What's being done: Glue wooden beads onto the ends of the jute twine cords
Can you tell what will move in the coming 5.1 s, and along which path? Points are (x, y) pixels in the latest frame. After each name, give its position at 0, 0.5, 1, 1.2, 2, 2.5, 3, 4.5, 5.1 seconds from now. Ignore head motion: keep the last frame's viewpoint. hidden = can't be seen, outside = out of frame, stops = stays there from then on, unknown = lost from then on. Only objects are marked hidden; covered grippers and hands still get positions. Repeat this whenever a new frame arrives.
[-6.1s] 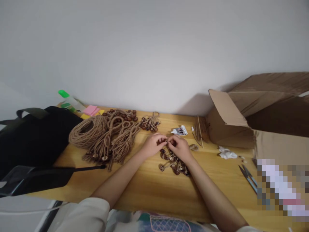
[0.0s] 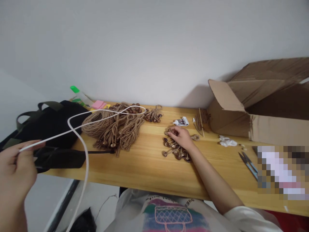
white charging cable: hidden (78, 128) (78, 128) (78, 128) (65, 108) (57, 128) (90, 123) stops

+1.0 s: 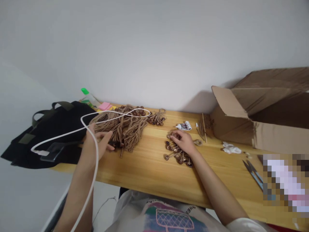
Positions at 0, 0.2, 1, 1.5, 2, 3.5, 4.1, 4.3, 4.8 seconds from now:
white charging cable: (87, 127) (87, 127) (76, 108) (68, 126) (97, 122) stops

